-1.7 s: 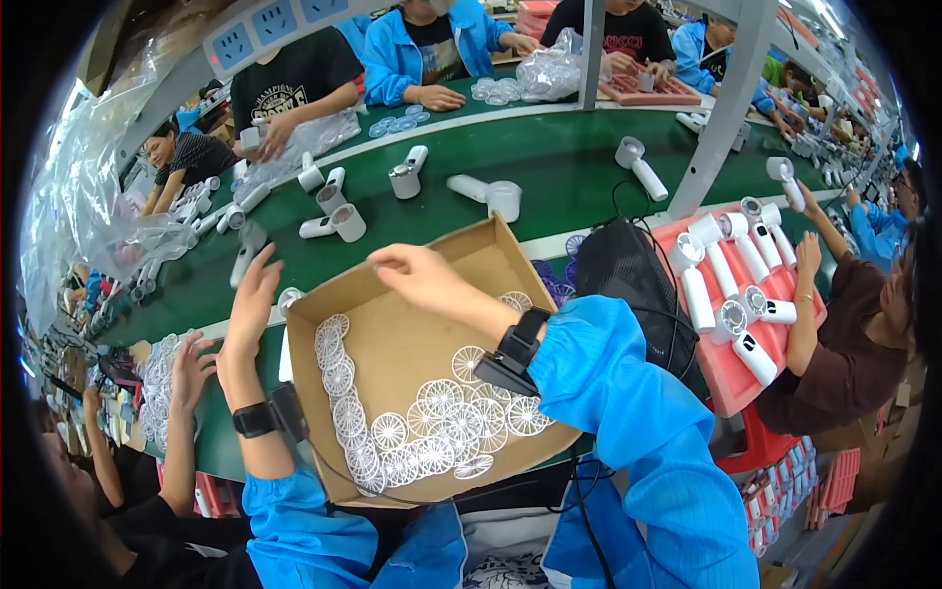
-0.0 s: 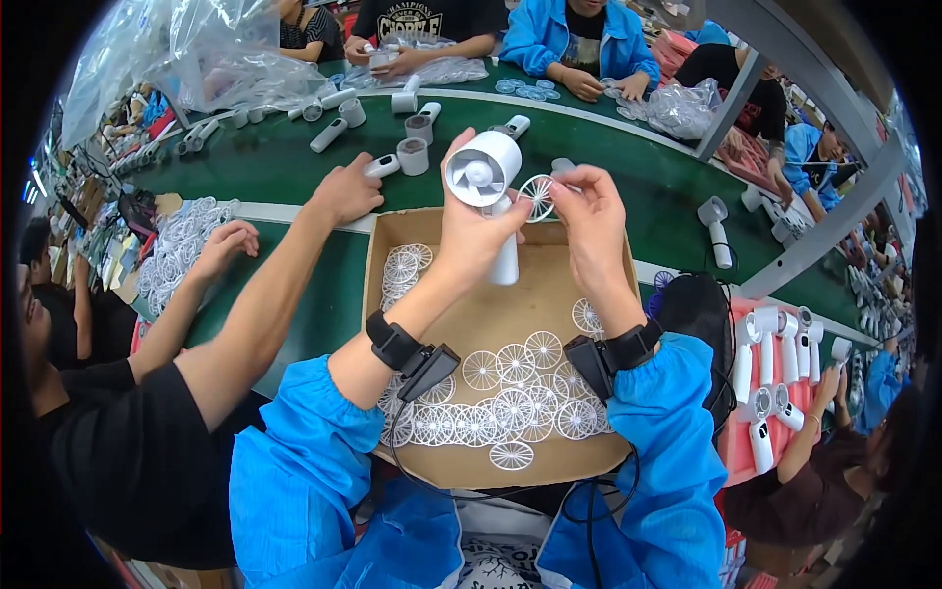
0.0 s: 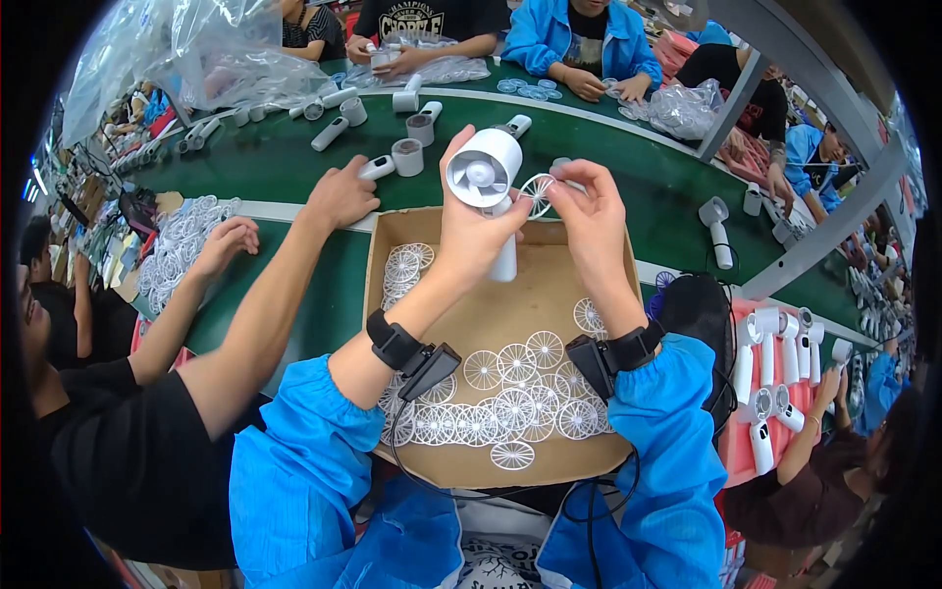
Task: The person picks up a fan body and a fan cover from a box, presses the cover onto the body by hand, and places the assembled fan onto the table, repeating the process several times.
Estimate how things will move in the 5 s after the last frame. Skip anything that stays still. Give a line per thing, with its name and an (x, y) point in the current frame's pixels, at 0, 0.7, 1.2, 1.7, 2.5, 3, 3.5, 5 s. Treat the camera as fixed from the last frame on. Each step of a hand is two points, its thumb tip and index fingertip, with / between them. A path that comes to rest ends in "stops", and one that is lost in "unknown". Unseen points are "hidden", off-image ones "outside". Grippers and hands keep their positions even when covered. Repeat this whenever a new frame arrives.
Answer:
white handheld fan body: (490, 199) (470, 195) (504, 228) (499, 232) (523, 235) (411, 132) stops
white handheld fan body: (717, 228) (717, 228) (717, 228) (717, 228) (717, 228) (693, 205) (627, 172) (485, 195)
white round spoked fan cover: (539, 196) (532, 188) (525, 191) (528, 195) (517, 202) (399, 147) (399, 147) hidden
left hand: (529, 203)/(469, 133) (514, 196)/(450, 132) (519, 221)/(494, 153) (518, 224)/(499, 158) (525, 215)/(523, 168) (491, 211)/(492, 191) (523, 204)/(522, 202) (518, 201)/(462, 127)
right hand: (554, 188)/(560, 174) (534, 206)/(543, 177) (522, 221)/(527, 185) (522, 225)/(526, 189) (534, 200)/(526, 172) (662, 197)/(671, 195) (625, 195)/(617, 176) (545, 202)/(545, 187)

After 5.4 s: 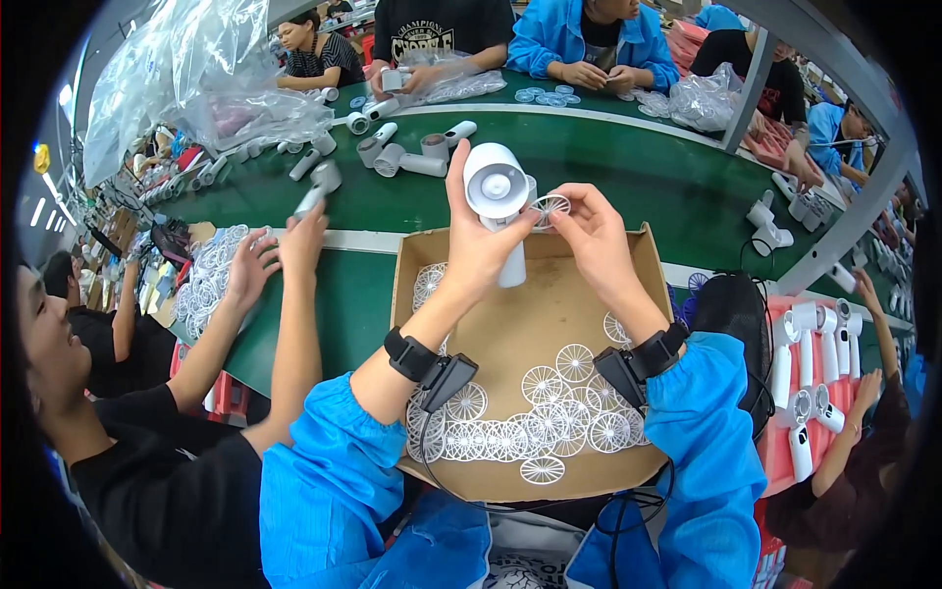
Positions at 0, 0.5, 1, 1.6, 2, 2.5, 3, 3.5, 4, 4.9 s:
white handheld fan body: (500, 206) (511, 219) (527, 240) (527, 247) (531, 247) (536, 248) (444, 204) stops
white handheld fan body: hidden (782, 253) (782, 253) (782, 253) (782, 253) (782, 253) (782, 253) (770, 244) (753, 150) (439, 249)
left hand: (535, 216)/(466, 145) (532, 212)/(468, 159) (541, 234)/(512, 171) (545, 241)/(523, 179) (553, 244)/(538, 183) (556, 220)/(547, 176) (532, 234)/(517, 188) (550, 252)/(543, 210) (587, 241)/(580, 199) (516, 189)/(472, 165)
right hand: (550, 217)/(554, 193) (545, 223)/(558, 186) (539, 235)/(542, 198) (542, 236)/(541, 206) (552, 223)/(544, 190) (570, 207)/(556, 185) (649, 164)/(635, 157) (777, 265)/(774, 228) (753, 163)/(759, 134) (559, 365)/(524, 350)

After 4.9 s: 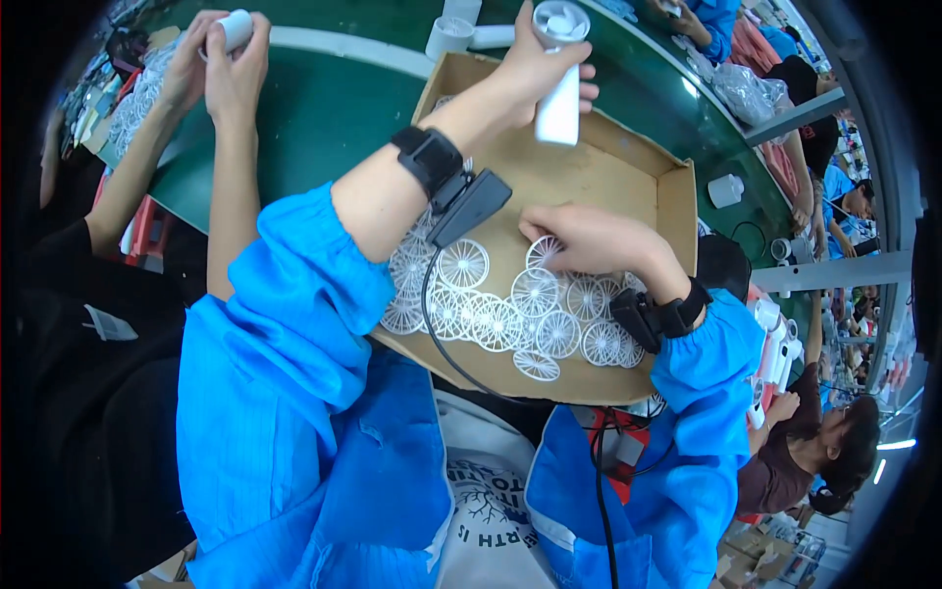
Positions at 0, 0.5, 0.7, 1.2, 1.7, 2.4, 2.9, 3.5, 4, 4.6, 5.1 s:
white handheld fan body: (559, 66) (651, 84) (657, 83) (641, 82) (614, 108) (614, 137) (615, 139) (627, 155) (509, 7) stops
white handheld fan body: (726, 190) (726, 190) (726, 190) (726, 190) (726, 190) (726, 190) (726, 190) (726, 190) (684, 152) (692, 94) (556, 63)
white round spoked fan cover: (546, 255) (648, 118) (651, 120) (646, 119) (666, 116) (651, 115) (651, 112) (659, 139) hidden hidden hidden
left hand: (602, 59)/(545, 16) (650, 119)/(619, 5) (646, 120)/(622, 1) (648, 118)/(608, 1) (629, 117)/(599, 33) (622, 141)/(622, 59) (631, 148)/(630, 65) (656, 144)/(660, 88) (583, 136)/(602, 101) (635, 126)/(629, 96) (593, 57)/(537, 10)
right hand: (561, 258)/(528, 230) (656, 121)/(655, 103) (659, 122)/(656, 104) (659, 126)/(643, 104) (653, 137)/(664, 103) (634, 144)/(654, 112) (645, 140)/(665, 109) (673, 133)/(665, 105) (708, 161)/(708, 139) (715, 91)/(724, 84) (513, 267)/(489, 225)

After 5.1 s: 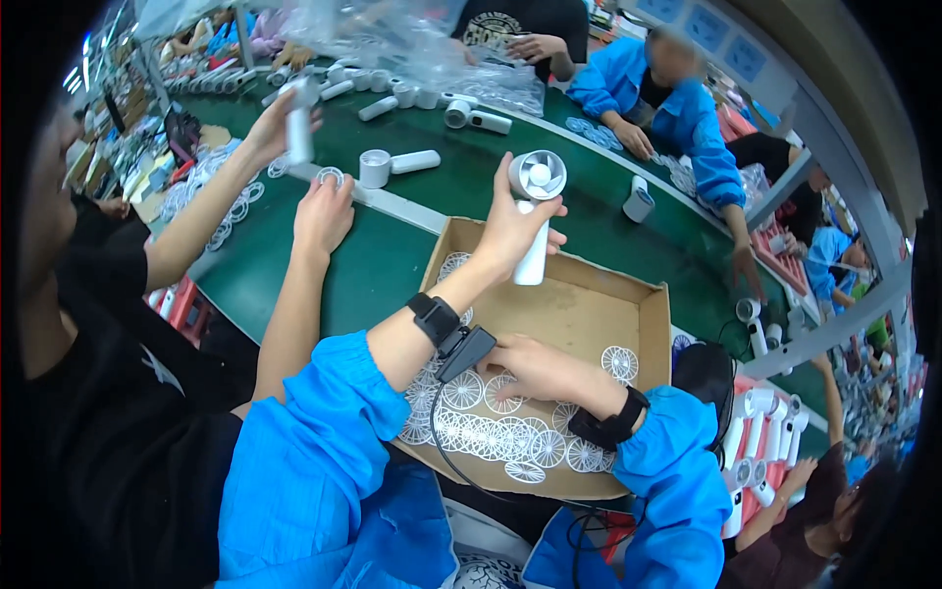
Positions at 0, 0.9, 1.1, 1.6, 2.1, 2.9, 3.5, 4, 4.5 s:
white handheld fan body: (534, 211) (550, 230) (553, 226) (536, 223) (544, 257) (578, 266) (540, 266) (446, 175) (446, 175)
white handheld fan body: hidden hidden hidden hidden hidden hidden hidden (773, 335) (748, 335)
white round spoked fan cover: (505, 392) (602, 243) (606, 246) (594, 237) (592, 234) (604, 235) (593, 247) hidden hidden
left hand: (559, 204)/(515, 164) (590, 246)/(550, 164) (596, 251)/(556, 158) (583, 236)/(541, 160) (581, 262)/(571, 197) (603, 271)/(598, 210) (601, 266)/(595, 203) (547, 244)/(555, 208) (556, 273)/(566, 256)
right hand: (506, 392)/(483, 357) (604, 245)/(603, 230) (605, 249)/(605, 234) (590, 256)/(607, 230) (586, 262)/(599, 233) (606, 252)/(613, 222) (612, 242)/(601, 219) (616, 219)/(603, 209) (745, 340)/(747, 335)

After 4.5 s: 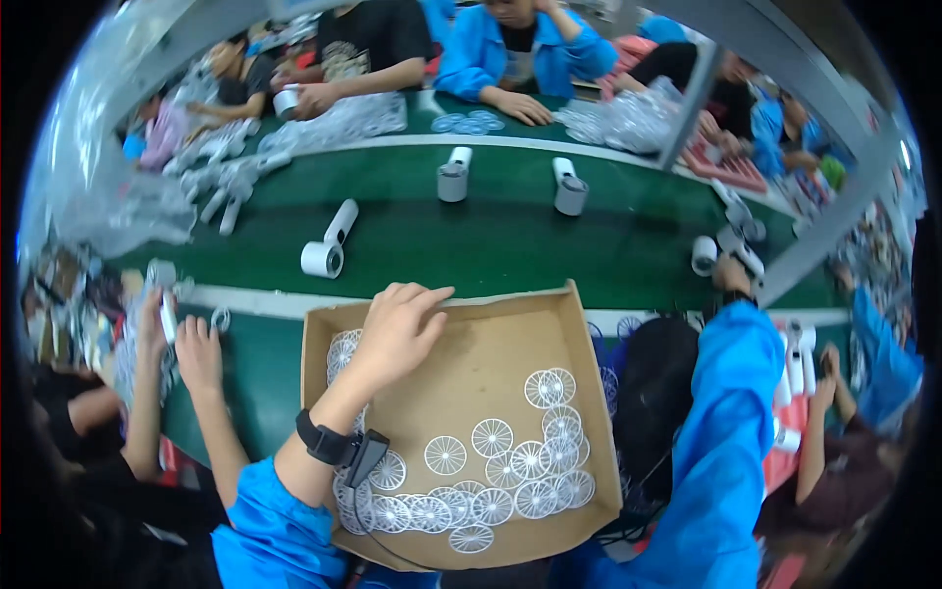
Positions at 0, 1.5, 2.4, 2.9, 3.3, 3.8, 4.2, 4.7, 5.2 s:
white handheld fan body: (709, 258) (362, 294) (359, 295) (373, 303) (425, 312) (437, 311) (440, 313) (378, 269) (330, 216)
white handheld fan body: hidden hidden (694, 261) (694, 261) (694, 261) (694, 261) (694, 261) (694, 261) (691, 231)
white round spoked fan cover: hidden hidden (445, 274) (444, 273) (435, 273) (444, 276) (451, 273) (372, 232) hidden
left hand: (425, 316)/(432, 291) (398, 268)/(366, 241) (424, 285)/(337, 211) (426, 292)/(330, 230) (447, 299)/(407, 232) (452, 304)/(420, 239) (454, 304)/(430, 233) (401, 264)/(384, 238) (440, 315)/(436, 291)
right hand: (707, 264)/(709, 256) (389, 435)/(400, 435) (449, 287)/(462, 248) (442, 299)/(449, 257) (444, 300)/(443, 263) (445, 306)/(442, 275) (441, 285)/(449, 236) (495, 218)/(491, 215) (689, 247)/(689, 229)

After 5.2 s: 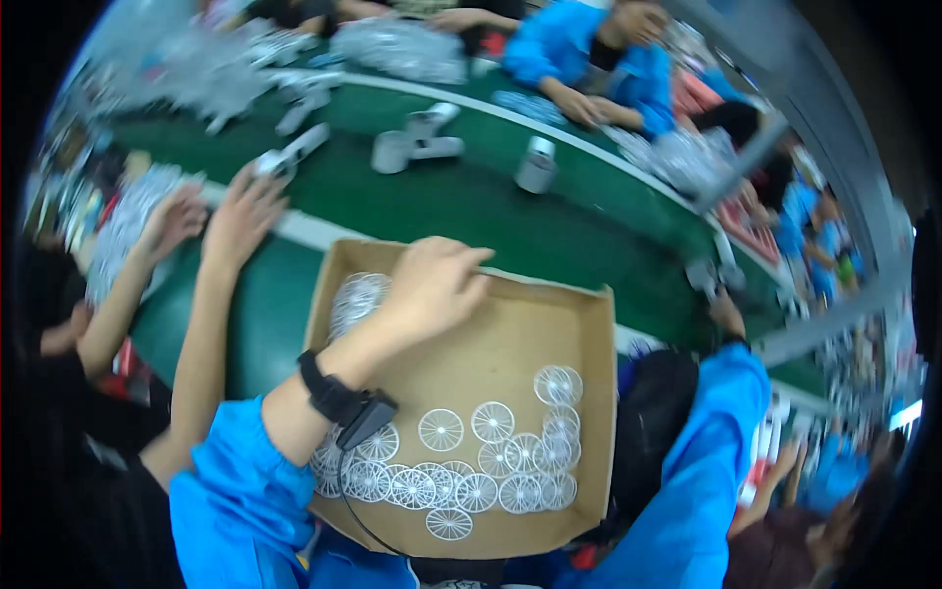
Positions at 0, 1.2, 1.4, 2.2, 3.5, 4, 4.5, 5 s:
white handheld fan body: (709, 283) (439, 235) (439, 234) (447, 237) (460, 247) (498, 272) (499, 278) (501, 285)
white round spoked fan cover: hidden hidden hidden (493, 416) (519, 248) (530, 236) (531, 241) (529, 245)
left hand: (475, 280)/(475, 255) (495, 231)/(444, 158) (491, 221)/(439, 151) (484, 228)/(437, 159) (502, 244)/(445, 156) (520, 271)/(506, 189) (522, 275)/(508, 193) (525, 284)/(515, 202)
right hand: (703, 297)/(708, 280) (510, 423)/(494, 385) (506, 427)/(491, 387) (494, 433)/(482, 398) (509, 280)/(514, 239) (519, 271)/(535, 232) (521, 274)/(534, 236) (526, 275)/(527, 245)

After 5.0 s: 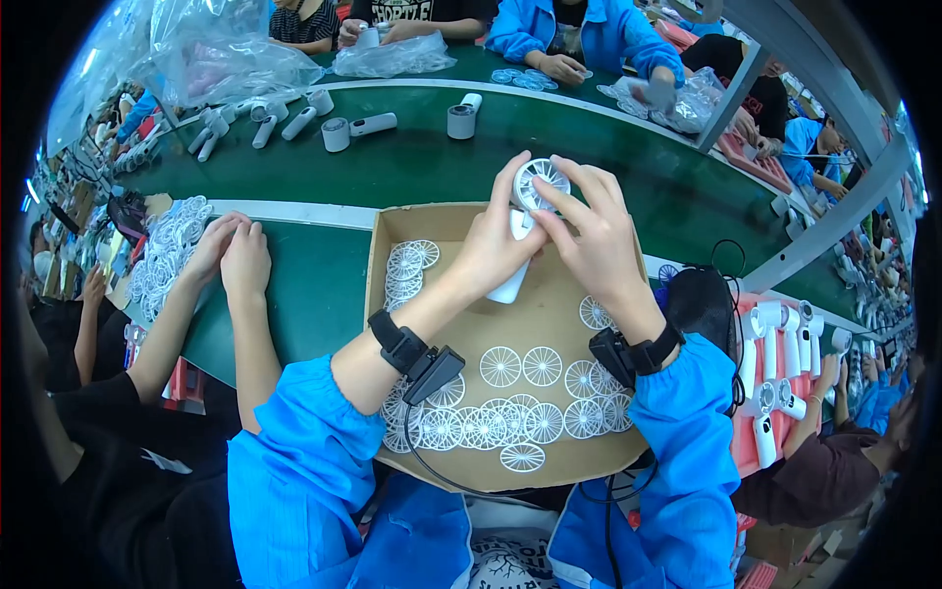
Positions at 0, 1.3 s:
white handheld fan body: (524, 224) (517, 173)
left hand: (545, 223)/(523, 154) (522, 273)/(534, 245)
right hand: (544, 212)/(540, 185) (552, 175)/(538, 183)

